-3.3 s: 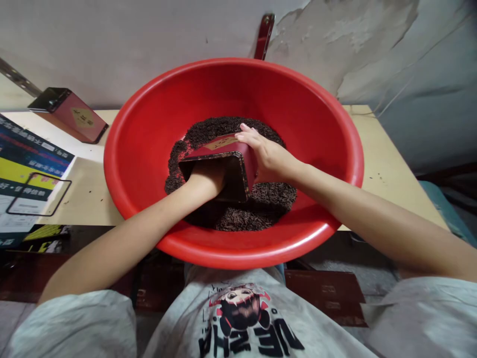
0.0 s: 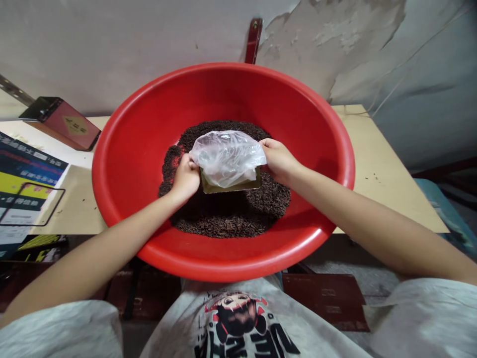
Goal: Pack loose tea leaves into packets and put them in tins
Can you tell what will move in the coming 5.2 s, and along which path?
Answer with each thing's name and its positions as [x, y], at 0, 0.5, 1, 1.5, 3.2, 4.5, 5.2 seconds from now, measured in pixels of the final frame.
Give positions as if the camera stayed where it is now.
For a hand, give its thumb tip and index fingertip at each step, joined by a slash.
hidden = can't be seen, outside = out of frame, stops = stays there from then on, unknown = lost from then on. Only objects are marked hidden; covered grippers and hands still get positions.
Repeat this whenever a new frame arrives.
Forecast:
red rectangular tea tin: [230, 176] [223, 179] [222, 168] [222, 161] [232, 164] [225, 174] [229, 173]
clear plastic bag: [228, 157] [222, 161] [221, 151] [224, 148] [241, 175] [225, 159] [226, 159]
left hand: [195, 159]/[194, 153] [204, 176]/[201, 154] [199, 156]/[188, 153] [207, 177]/[193, 162] unknown
right hand: [250, 146]/[257, 150] [244, 147]/[242, 145] [241, 185]/[251, 160] [238, 162]/[248, 150] [248, 143]/[246, 139] [249, 142]/[257, 142] [247, 135]/[248, 146]

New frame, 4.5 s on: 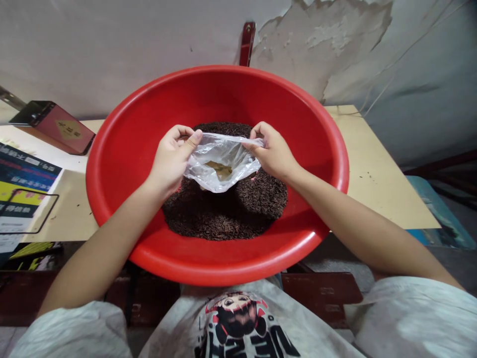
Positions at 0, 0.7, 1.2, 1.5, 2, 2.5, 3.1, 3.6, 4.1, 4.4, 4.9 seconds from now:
red rectangular tea tin: [222, 177] [226, 176] [233, 186] [224, 179] [228, 164] [226, 156] [226, 157] [224, 156] [234, 157] [232, 166] [235, 176]
clear plastic bag: [221, 162] [223, 162] [233, 166] [221, 165] [228, 154] [226, 145] [226, 147] [223, 149] [232, 150] [232, 165] [235, 175]
left hand: [202, 132]/[195, 140] [203, 142]/[203, 154] [201, 154]/[203, 164] [197, 149]/[200, 158] [220, 177]/[213, 148] [212, 171]/[199, 164] [204, 163]/[199, 171] [209, 179]/[202, 188] [232, 183]/[233, 178] [214, 162]/[215, 161] [199, 152]/[216, 157]
right hand: [244, 145]/[252, 144] [243, 138]/[244, 148] [254, 140]/[258, 146] [230, 185]/[227, 150] [244, 151]/[252, 148] [252, 163]/[262, 152] [251, 168]/[260, 172] [247, 166]/[248, 165] [242, 141]/[238, 137] [236, 141]/[242, 149] unknown

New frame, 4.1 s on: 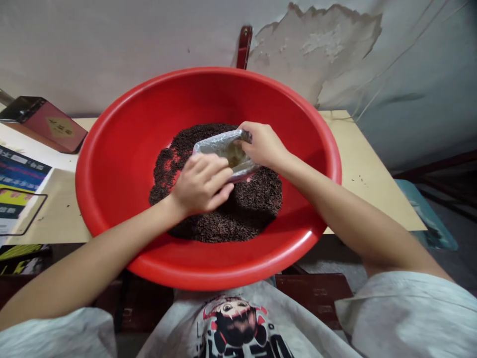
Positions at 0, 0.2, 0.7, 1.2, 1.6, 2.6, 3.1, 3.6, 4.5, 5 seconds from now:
red rectangular tea tin: [230, 159] [228, 168] [230, 178] [229, 180] [224, 185] [229, 182] [228, 183] [218, 156] [223, 118] [237, 98]
clear plastic bag: [227, 152] [228, 167] [230, 177] [230, 180] [224, 185] [229, 179] [230, 174] [220, 151] [222, 125] [237, 98]
left hand: [227, 185]/[228, 180] [209, 164]/[210, 162] [194, 153]/[211, 158] [204, 155]/[197, 167] [200, 159]/[197, 167] [204, 175]/[216, 162] [196, 179]/[206, 167] [185, 162]/[189, 143] [186, 145]/[183, 141] unknown
right hand: [237, 143]/[234, 139] [232, 143]/[237, 151] unknown

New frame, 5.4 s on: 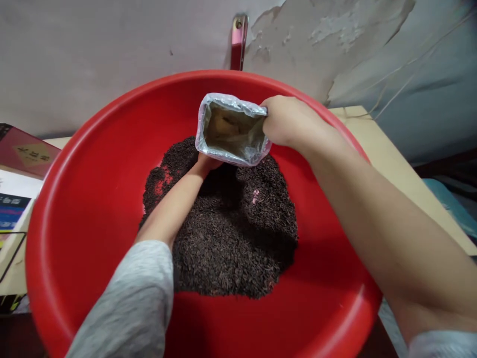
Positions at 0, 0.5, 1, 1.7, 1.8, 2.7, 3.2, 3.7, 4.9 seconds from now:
red rectangular tea tin: [233, 130] [212, 157] [213, 161] [212, 158] stops
clear plastic bag: [233, 130] [209, 165] [210, 172] [209, 169] [209, 168] [209, 167] [208, 167] [209, 169] [212, 166]
loose dark tea leaves: [221, 221] [220, 219] [220, 216] [220, 214] [220, 211] [220, 206] [222, 218] [220, 216] [220, 220]
right hand: [271, 127]/[261, 126] [235, 154]/[229, 141] [238, 172]/[229, 151] [237, 172]/[226, 149] [237, 171]/[227, 149] [235, 171]/[226, 150] [235, 172]/[226, 150] [236, 173]/[226, 150] [241, 174]/[228, 146]

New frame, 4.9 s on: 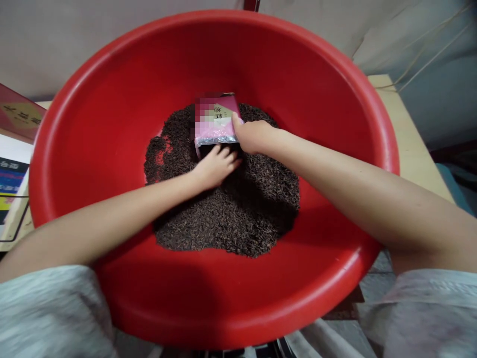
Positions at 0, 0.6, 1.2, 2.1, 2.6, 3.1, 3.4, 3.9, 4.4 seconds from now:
left hand: [230, 175]/[239, 164] [218, 191]/[234, 187] [223, 246]/[240, 223] [228, 195]/[232, 188] [184, 169]/[179, 173] [198, 142]/[207, 142] [217, 199]/[215, 183] [208, 193]/[229, 195] [218, 239]/[236, 228]

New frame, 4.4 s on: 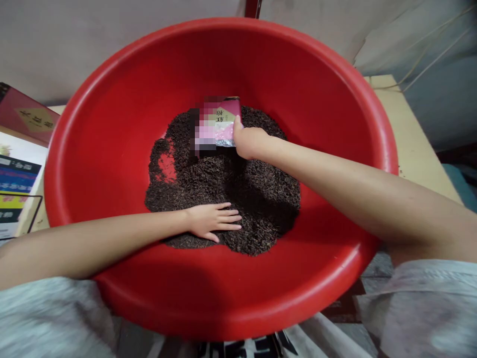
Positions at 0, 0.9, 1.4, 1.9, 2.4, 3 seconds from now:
red rectangular tea tin: [218, 124] [219, 124] [219, 124] [226, 111] [227, 150] [213, 164]
clear plastic bag: [215, 135] [217, 136] [217, 135] [223, 98] [232, 138] [213, 158]
loose dark tea leaves: [223, 185] [222, 187] [225, 189] [224, 191] [226, 221] [226, 221]
left hand: [219, 238]/[238, 228] [228, 235]/[239, 229] [219, 186]/[228, 190] [237, 146]/[249, 138] [241, 99]/[234, 108] [231, 195]/[230, 165]
right hand: [246, 150]/[236, 115] [247, 151]/[237, 112] [248, 151]/[238, 114] [255, 104]/[249, 113] [254, 110]/[255, 128] [240, 144]/[234, 151]

